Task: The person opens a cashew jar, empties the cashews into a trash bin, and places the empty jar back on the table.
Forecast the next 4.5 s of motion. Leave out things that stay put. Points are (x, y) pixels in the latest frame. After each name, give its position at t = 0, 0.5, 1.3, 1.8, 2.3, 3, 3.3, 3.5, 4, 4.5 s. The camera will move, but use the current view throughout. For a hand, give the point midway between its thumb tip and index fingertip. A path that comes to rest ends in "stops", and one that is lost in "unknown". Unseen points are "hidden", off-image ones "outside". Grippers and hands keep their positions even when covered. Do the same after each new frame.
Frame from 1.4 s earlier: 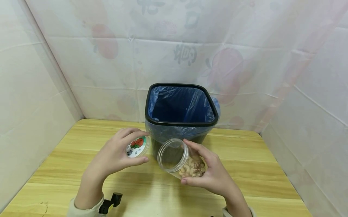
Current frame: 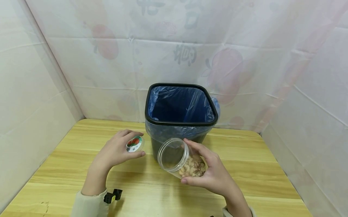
round jar lid with printed label: (134, 144) (132, 145) (130, 147) (129, 150) (129, 153) (129, 156) stops
left hand: (148, 145) (147, 146) (143, 148) (141, 152) (140, 157) (139, 161) (139, 161) (140, 158) (144, 127) (163, 123)

